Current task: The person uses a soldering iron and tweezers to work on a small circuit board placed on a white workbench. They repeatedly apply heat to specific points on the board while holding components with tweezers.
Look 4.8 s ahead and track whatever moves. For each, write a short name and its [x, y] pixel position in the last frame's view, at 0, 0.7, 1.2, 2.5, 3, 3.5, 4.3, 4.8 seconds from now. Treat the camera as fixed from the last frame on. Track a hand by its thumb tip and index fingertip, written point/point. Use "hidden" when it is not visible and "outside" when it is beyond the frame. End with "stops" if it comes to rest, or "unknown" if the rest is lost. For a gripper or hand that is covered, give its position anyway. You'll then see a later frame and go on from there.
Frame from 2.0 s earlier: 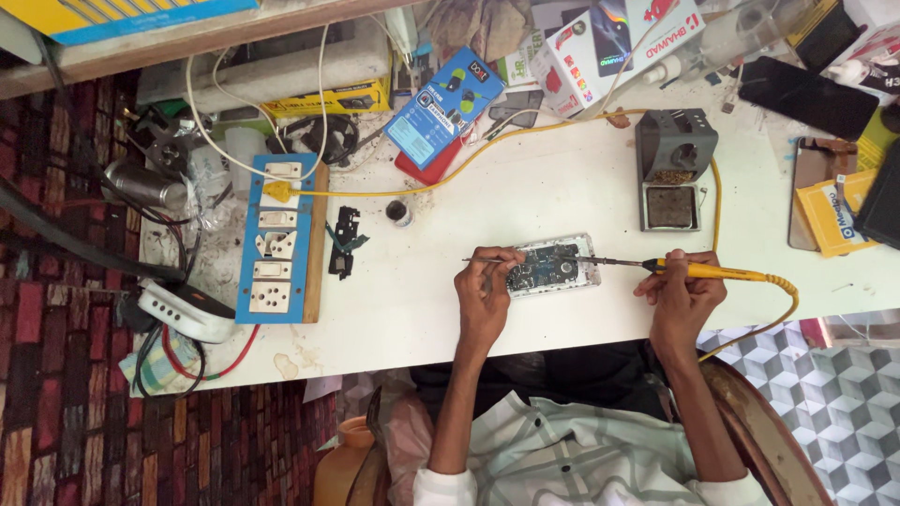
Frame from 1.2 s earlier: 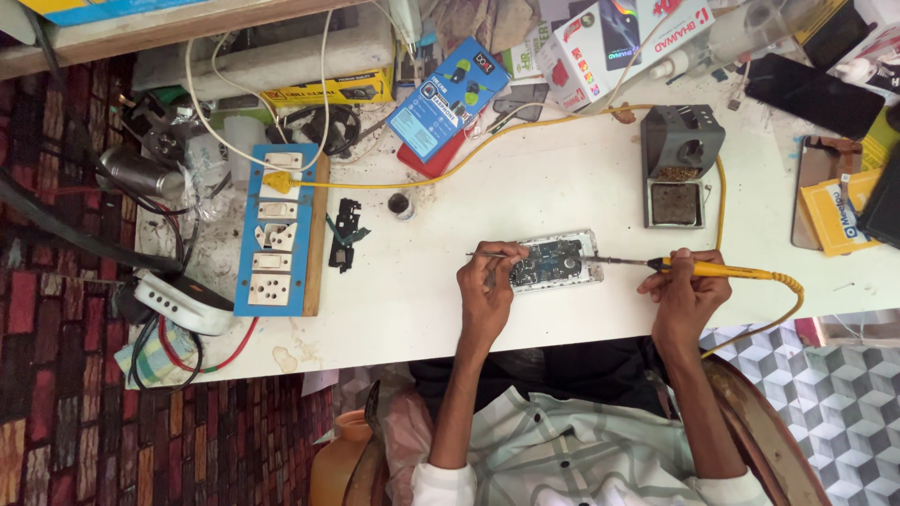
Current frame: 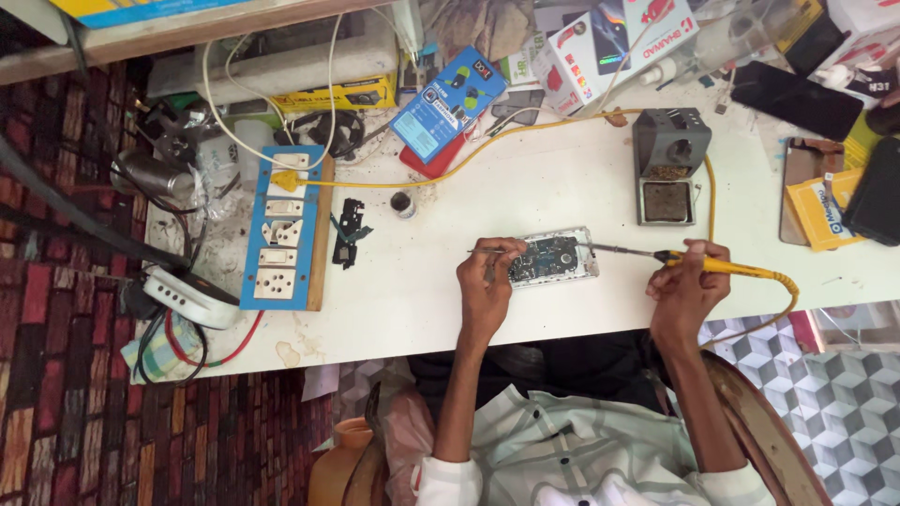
yellow soldering iron: [685, 260] [761, 281] [732, 280] [685, 257] [686, 258] [680, 258] stops
right hand: [695, 245]/[686, 253] [743, 260]/[766, 277] [736, 273]/[729, 273] [685, 239]/[678, 252] [694, 245]/[680, 251] [684, 241]/[671, 252] [684, 241]/[666, 253] [681, 246]/[666, 258]

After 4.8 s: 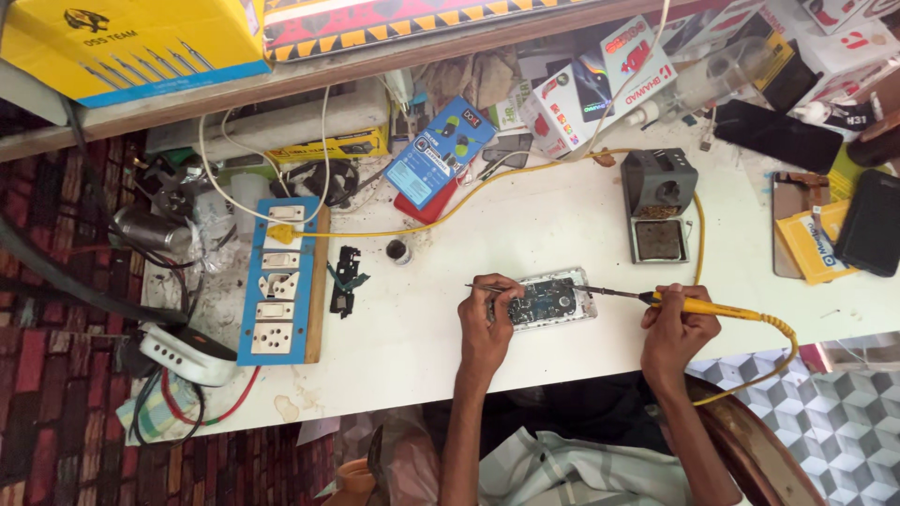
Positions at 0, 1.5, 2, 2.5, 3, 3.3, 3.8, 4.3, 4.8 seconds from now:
yellow soldering iron: [675, 301] [669, 311] [667, 309] [665, 318] [668, 313] [670, 309] [664, 315] stops
right hand: [675, 283]/[661, 295] [667, 293]/[658, 300] [662, 292]/[653, 299] [658, 299]/[652, 305] [664, 295]/[654, 303] [663, 293]/[654, 301] [654, 298]/[648, 304] stops

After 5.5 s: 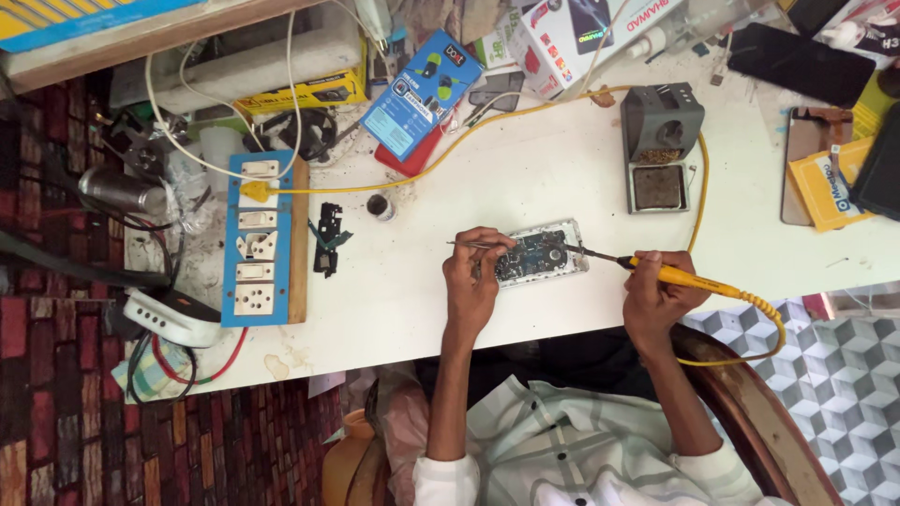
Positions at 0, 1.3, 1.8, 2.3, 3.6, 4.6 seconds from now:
yellow soldering iron: [660, 271] [686, 258] [677, 254] [678, 255] [677, 250] [686, 250]
left hand: [497, 247]/[493, 235] [497, 247]/[494, 237] [498, 246]/[495, 236] [501, 247]/[500, 239] [500, 246]/[504, 238] [500, 260]/[466, 256]
right hand: [652, 251]/[646, 259] [698, 242]/[682, 254] [683, 237]/[667, 249] [686, 236]/[668, 250] [683, 232]/[665, 245] [710, 233]/[679, 243]

